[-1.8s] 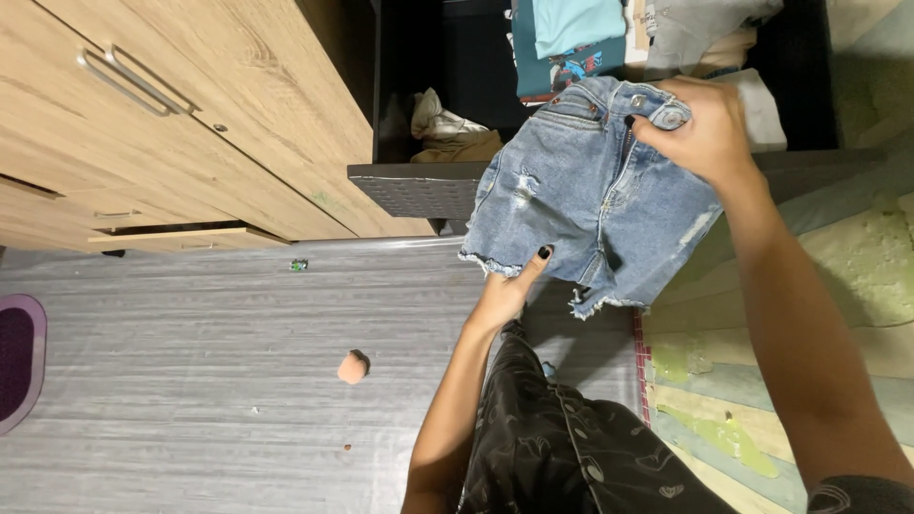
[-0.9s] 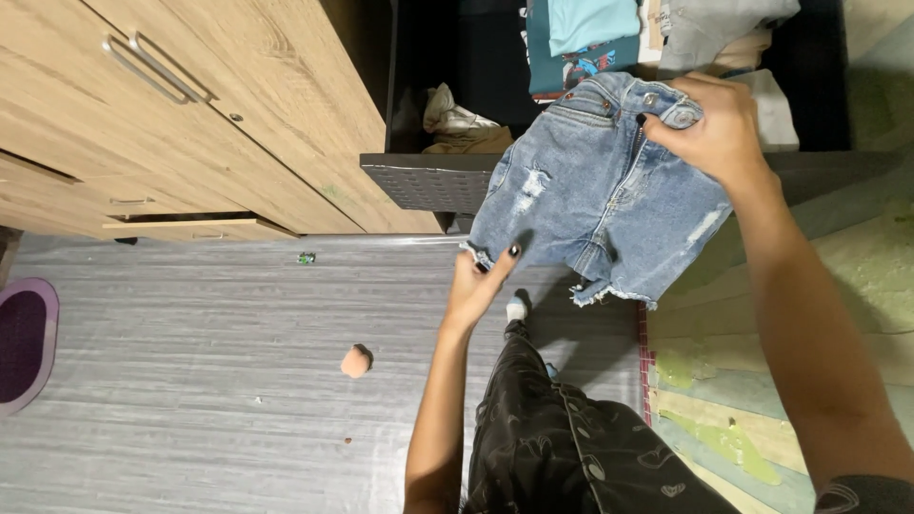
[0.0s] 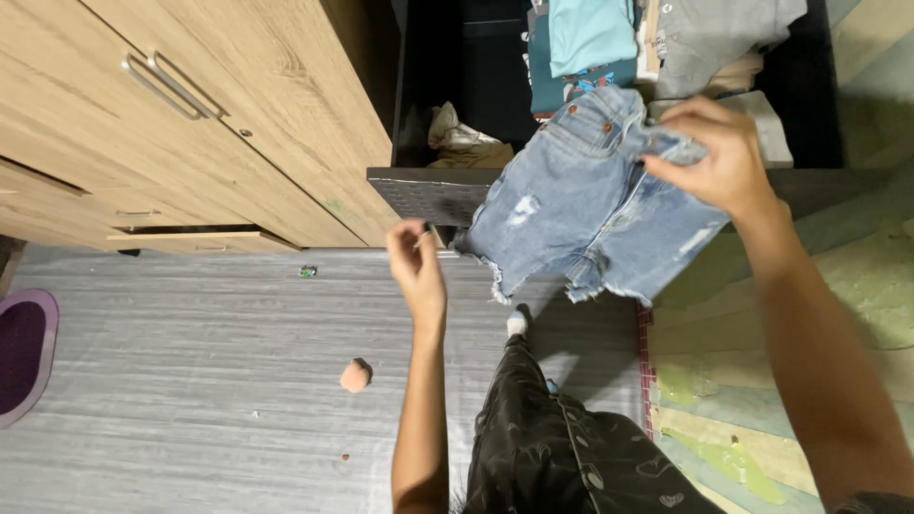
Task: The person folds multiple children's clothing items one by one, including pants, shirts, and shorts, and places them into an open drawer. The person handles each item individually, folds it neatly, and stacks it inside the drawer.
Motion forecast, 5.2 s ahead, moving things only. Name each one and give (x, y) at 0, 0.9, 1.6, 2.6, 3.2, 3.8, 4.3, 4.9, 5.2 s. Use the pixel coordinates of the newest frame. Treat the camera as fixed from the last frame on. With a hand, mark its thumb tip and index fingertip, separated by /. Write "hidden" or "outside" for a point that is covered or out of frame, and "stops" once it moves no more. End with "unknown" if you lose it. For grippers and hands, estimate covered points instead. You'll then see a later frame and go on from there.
blue denim shorts: (600, 200) (570, 277) (605, 296) (625, 252) (606, 156) (610, 160) (609, 160) (626, 2) (592, 72)
left hand: (433, 233)/(428, 224) (487, 248)/(489, 229) (586, 270)/(586, 217) (599, 257)/(596, 222) (575, 170)/(538, 165) (577, 172)/(547, 159) (577, 170)/(544, 175) (569, 51)/(562, 9) (560, 87)/(552, 76)
right hand: (642, 157)/(653, 133) (672, 264)/(665, 243) (662, 224)/(665, 198) (634, 262)/(652, 227) (651, 175)/(676, 161) (653, 185)/(667, 178) (650, 182)/(676, 140) (665, 41)/(660, 13) (622, 77)/(618, 57)

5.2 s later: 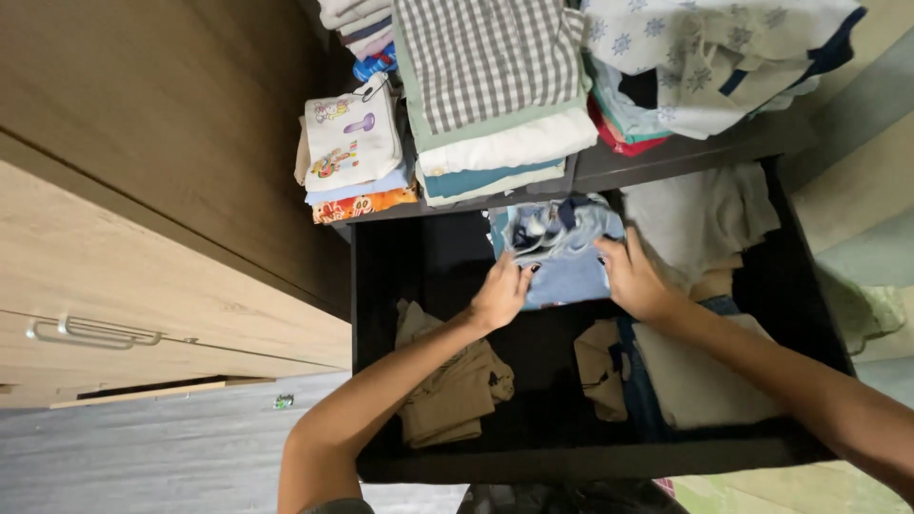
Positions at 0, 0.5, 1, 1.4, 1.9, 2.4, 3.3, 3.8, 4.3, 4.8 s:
blue denim shorts: (566, 254) (561, 239) (573, 234) (587, 234) (582, 231) (545, 241) stops
beige printed shorts: (453, 385) (453, 385) (453, 385) (453, 385) (453, 385) (453, 385) (458, 379) (473, 344) (524, 368) (669, 506)
left hand: (534, 264)/(523, 246) (520, 199)/(512, 215) (544, 232)/(530, 203) (600, 238)/(580, 201) (597, 230)/(581, 196) (511, 314)/(513, 276) (421, 349)/(410, 316) (415, 361)/(419, 333) (396, 322)/(395, 315) (576, 477)/(545, 397)
right hand: (598, 256)/(590, 237) (598, 226)/(590, 208) (601, 241)/(588, 213) (647, 219)/(642, 188) (641, 191)/(654, 181) (595, 288)/(594, 276) (464, 368)/(451, 348) (518, 322)/(504, 317) (635, 275)/(627, 262) (698, 414)/(712, 355)

